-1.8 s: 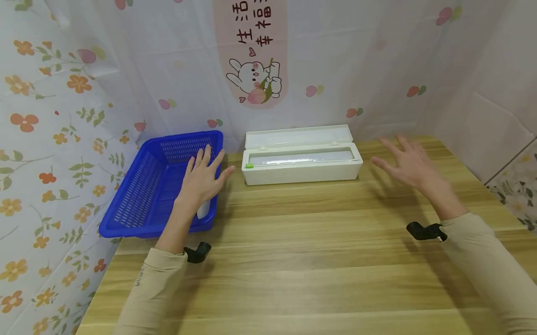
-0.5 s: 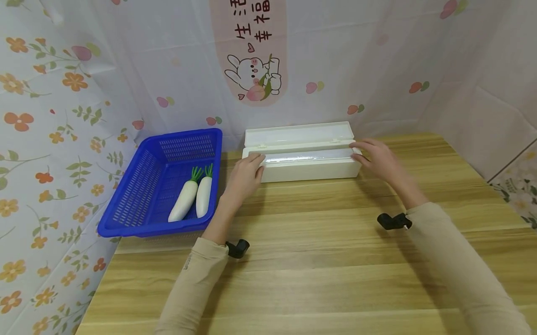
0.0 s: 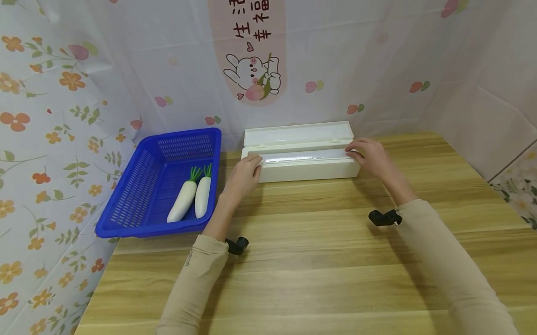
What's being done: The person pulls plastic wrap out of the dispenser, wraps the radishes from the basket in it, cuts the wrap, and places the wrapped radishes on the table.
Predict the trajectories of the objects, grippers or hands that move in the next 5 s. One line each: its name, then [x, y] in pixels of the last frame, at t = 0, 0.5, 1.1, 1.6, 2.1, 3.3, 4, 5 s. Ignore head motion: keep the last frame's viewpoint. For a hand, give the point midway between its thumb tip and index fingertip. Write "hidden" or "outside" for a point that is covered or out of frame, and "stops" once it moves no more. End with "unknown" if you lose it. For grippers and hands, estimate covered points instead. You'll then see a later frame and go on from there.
clear plastic wrap sheet: [304, 158] [304, 157] [304, 156] [303, 155] [304, 152] [305, 141] [305, 132] [309, 125]
left hand: [264, 162] [262, 161] [261, 161] [259, 156] [258, 149] [251, 126] [245, 108] [239, 91]
right hand: [351, 152] [353, 149] [354, 147] [355, 144] [354, 140] [367, 118] [378, 98] [394, 78]

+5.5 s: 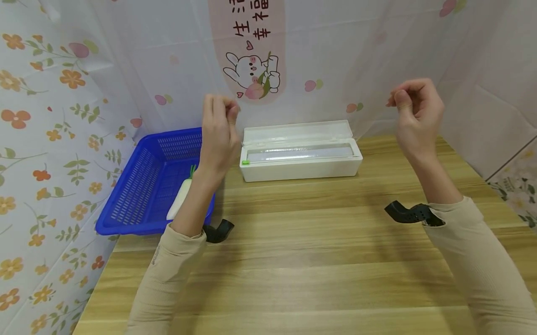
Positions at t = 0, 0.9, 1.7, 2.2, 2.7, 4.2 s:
clear plastic wrap sheet: [308, 131] [310, 153] [314, 176] [311, 190] [305, 203] [303, 207]
left hand: [237, 105] [245, 151] [271, 211] [271, 228] [263, 242] [266, 245]
right hand: [399, 88] [405, 128] [395, 167] [380, 200] [368, 231] [358, 234]

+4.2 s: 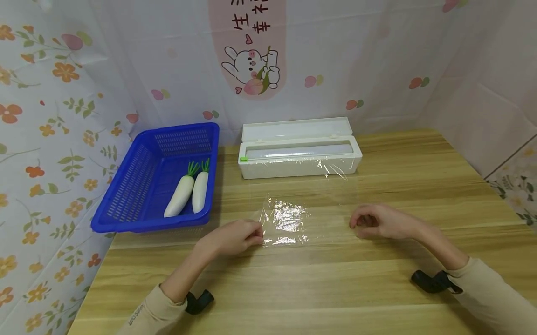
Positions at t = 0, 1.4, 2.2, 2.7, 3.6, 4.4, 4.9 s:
white radish with green top: [180, 194] [180, 194] [180, 194] [183, 192] [180, 185] [189, 166] [212, 160]
left hand: [264, 243] [225, 183] [181, 178] [183, 187] [178, 192] [188, 171] [211, 164]

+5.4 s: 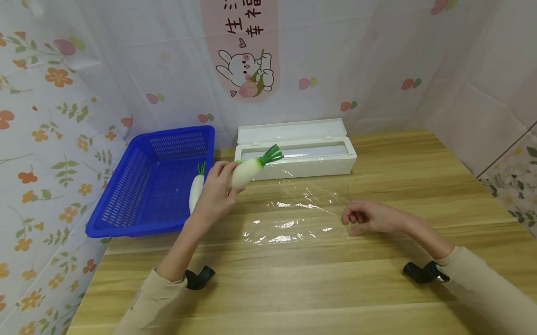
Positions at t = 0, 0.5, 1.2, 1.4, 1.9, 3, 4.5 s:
white radish with green top: [243, 173] [276, 187] [304, 197] [304, 198] [303, 196] [299, 196] [298, 195]
left hand: [244, 176] [275, 190] [305, 199] [305, 199] [304, 198] [279, 200] [250, 243]

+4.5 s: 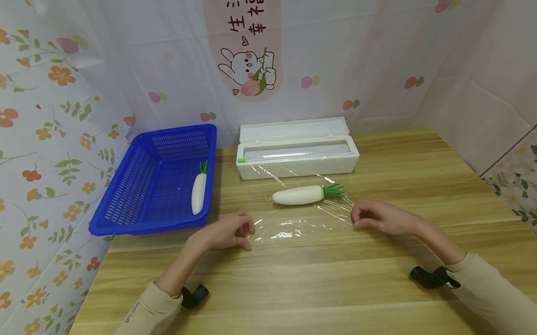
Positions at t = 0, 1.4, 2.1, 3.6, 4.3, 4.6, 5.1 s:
clear plastic wrap sheet: [300, 208] [300, 191] [301, 184] stops
left hand: [253, 242] [252, 203] [253, 183] stops
right hand: [359, 225] [363, 195] [358, 178] [350, 171] stops

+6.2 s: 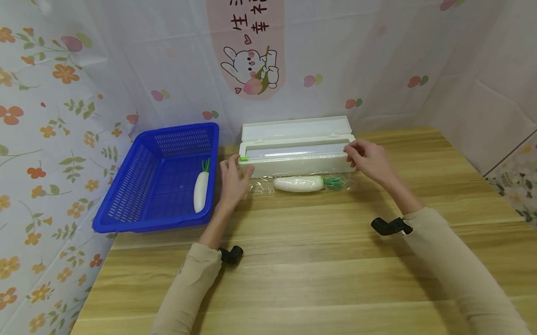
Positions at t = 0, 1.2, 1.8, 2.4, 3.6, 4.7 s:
small green slide cutter: [243, 158] [243, 158] [243, 158] [244, 158] [249, 157] [265, 158]
right hand: [348, 150] [277, 155] [246, 158] [245, 160] [250, 160] [265, 158]

